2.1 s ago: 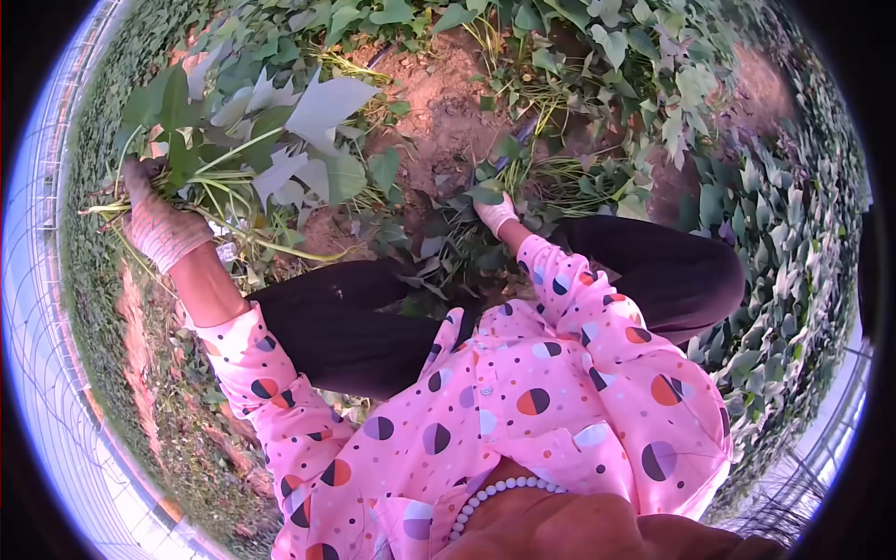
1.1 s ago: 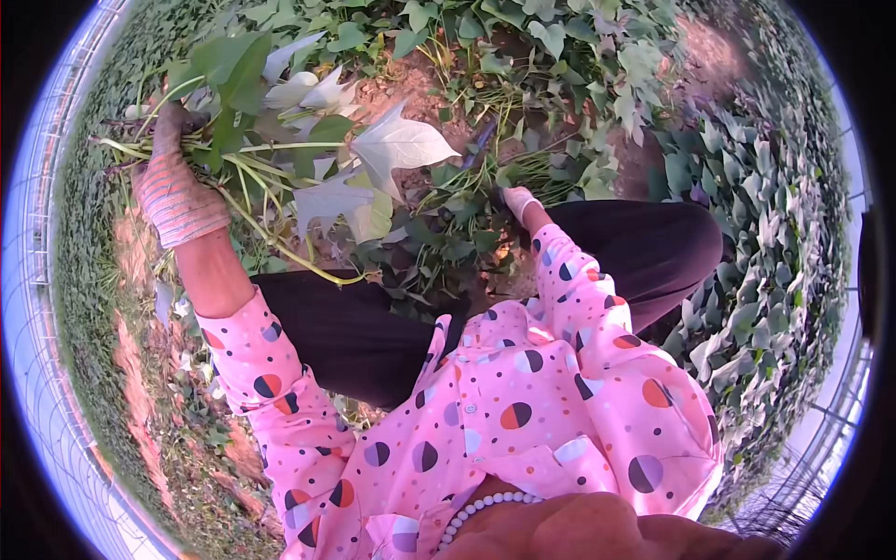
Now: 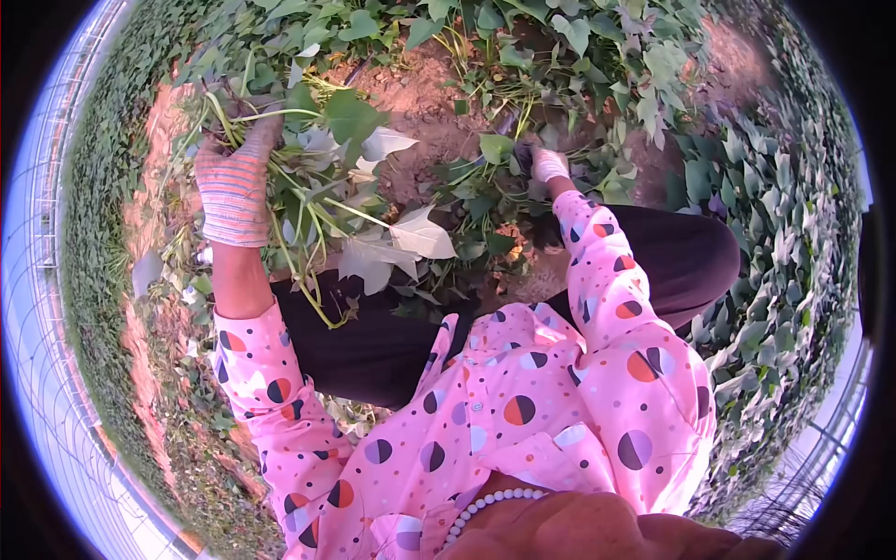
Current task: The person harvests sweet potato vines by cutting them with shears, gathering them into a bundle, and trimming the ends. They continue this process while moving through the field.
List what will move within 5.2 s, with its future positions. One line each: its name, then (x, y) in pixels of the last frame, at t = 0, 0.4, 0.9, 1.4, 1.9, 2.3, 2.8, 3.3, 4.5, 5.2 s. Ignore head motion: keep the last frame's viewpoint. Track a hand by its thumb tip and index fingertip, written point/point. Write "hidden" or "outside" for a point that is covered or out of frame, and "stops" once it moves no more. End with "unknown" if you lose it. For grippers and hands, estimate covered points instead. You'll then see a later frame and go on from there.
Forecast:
bundle of sweet potato vines: (311, 182) (338, 198) (369, 208) (311, 160) (300, 178) (279, 181) (281, 187) (285, 190) (281, 231) (325, 218)
dark metal shears: (526, 148) (561, 82) (497, 118) (519, 212) (528, 196) (535, 181) (518, 188) (523, 195) hidden (379, 114)
left hand: (267, 116)/(251, 103) (333, 123)/(317, 108) (370, 140)/(345, 127) (243, 90)/(216, 76) (251, 105)/(225, 88) (228, 134)/(214, 112) (243, 121)/(211, 107) (249, 121)/(226, 99) (266, 174)/(242, 160) (324, 165)/(323, 127)
right hand: (536, 161)/(534, 145) (545, 102)/(555, 97) (463, 142)/(460, 137) (511, 218)/(517, 227) (492, 218)/(492, 225) (527, 182)/(531, 193) (521, 194)/(531, 198) (525, 195)/(534, 195) (529, 145)/(543, 141) (361, 120)/(342, 118)

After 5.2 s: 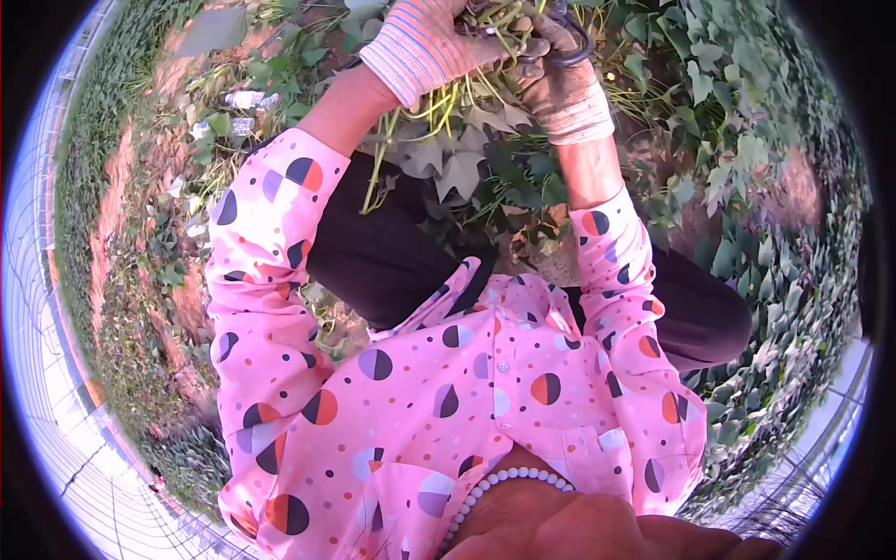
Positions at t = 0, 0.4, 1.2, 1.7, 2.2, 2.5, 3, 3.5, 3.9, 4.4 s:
bundle of sweet potato vines: (455, 84) (421, 73) (390, 83) (396, 84) (399, 83) (401, 88) (405, 98) (488, 134) (486, 142) (475, 131)
dark metal shears: (563, 31) (556, 117) (544, 192) (532, 198) (521, 155) (506, 166) (578, 106) (632, 21) outside outside
left hand: (517, 31)/(526, 3) outside outside outside outside outside (424, 22)/outside (540, 60)/(528, 28) (550, 86)/(529, 36) (514, 63)/(497, 17)
right hand: (545, 24)/(523, 11) (523, 150)/(524, 141) (539, 197)/(546, 197) (524, 193)/(521, 204) (508, 164)/(521, 170) (494, 178)/(512, 182) (544, 114)/(548, 119) (564, 35)/(568, 35) (531, 44)/(552, 17) outside

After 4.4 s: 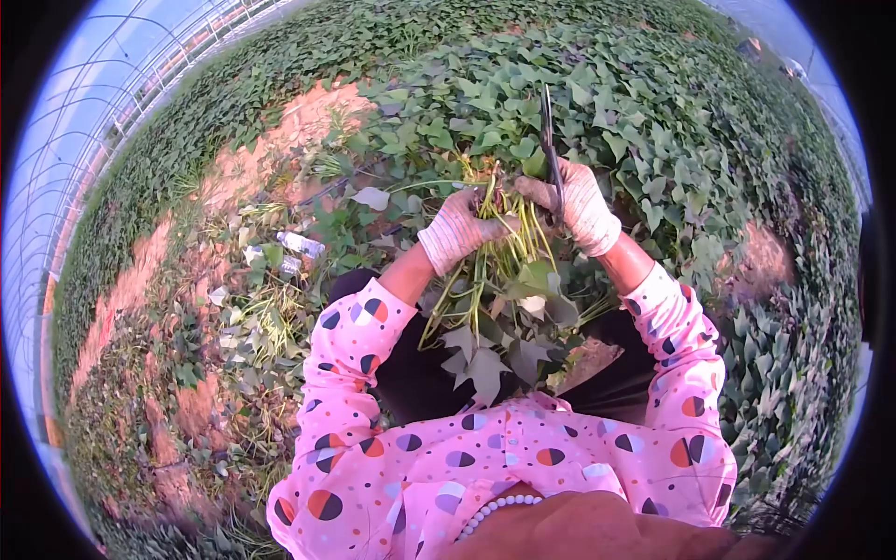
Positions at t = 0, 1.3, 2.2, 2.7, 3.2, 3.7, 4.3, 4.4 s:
bundle of sweet potato vines: (497, 266) (499, 279) (464, 250) (488, 247) (505, 214) (510, 221) (491, 297) (485, 309)
dark metal shears: (550, 151) (506, 158) (586, 262) (603, 264) (620, 266) (635, 267) (662, 285) (673, 276)
left hand: (516, 226)/(505, 199) (514, 246)/(508, 223) (458, 239)/(453, 228) (484, 241)/(477, 232) (540, 225)/(549, 216) (538, 231)/(534, 228) (516, 297)/(508, 289) (514, 305)/(504, 296)
right hand: (519, 186)/(526, 187) (492, 204)/(490, 198) (586, 249)/(597, 263) (587, 251)/(591, 254) (588, 262)/(593, 267) (635, 268)/(635, 273) (666, 279)/(661, 291) (668, 275)/(664, 285)

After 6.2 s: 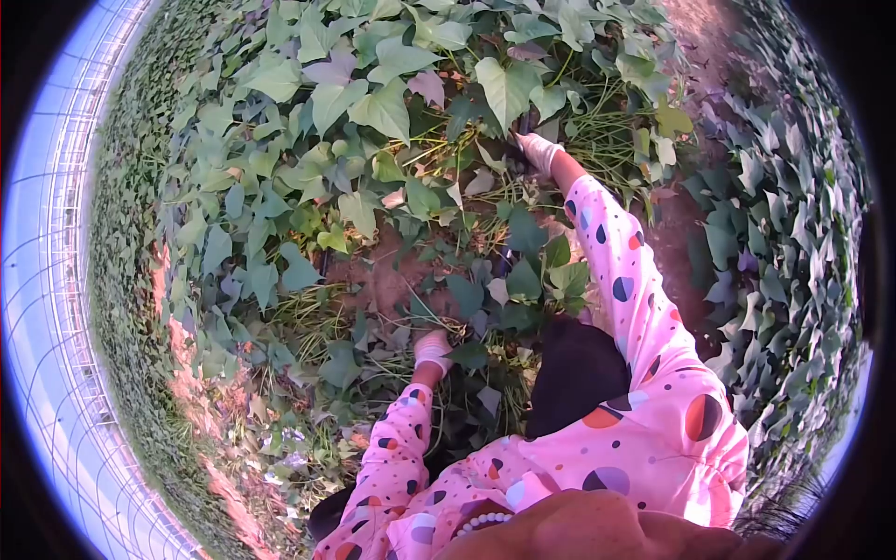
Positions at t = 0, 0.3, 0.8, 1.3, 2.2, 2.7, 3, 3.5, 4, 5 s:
bundle of sweet potato vines: (441, 375) (444, 374) (448, 376) (443, 373) (434, 349) (400, 326) (415, 312) (434, 321) (429, 318) (464, 319)
dark metal shears: (515, 140) (517, 139) (519, 136) hidden hidden (463, 170) (451, 159) (428, 137) (405, 116) (398, 123)
left hand: (464, 346)/(445, 339) (464, 346)/(446, 338) (462, 346)/(446, 338) (461, 346)/(445, 337) (430, 309)/(419, 295) (386, 284)/(378, 285) (397, 268)/(392, 274) (413, 293)/(409, 287) (406, 279)/(400, 276) (435, 276)/(426, 282)
right hand: (506, 139)/(500, 145) (506, 150)/(508, 144) (506, 132)/(507, 138) (468, 142)/(472, 144) (521, 111)/(527, 114) (454, 163)/(461, 174) (402, 133)/(410, 140) (336, 149)/(340, 144) (406, 119)/(419, 116) (396, 124)/(413, 119)

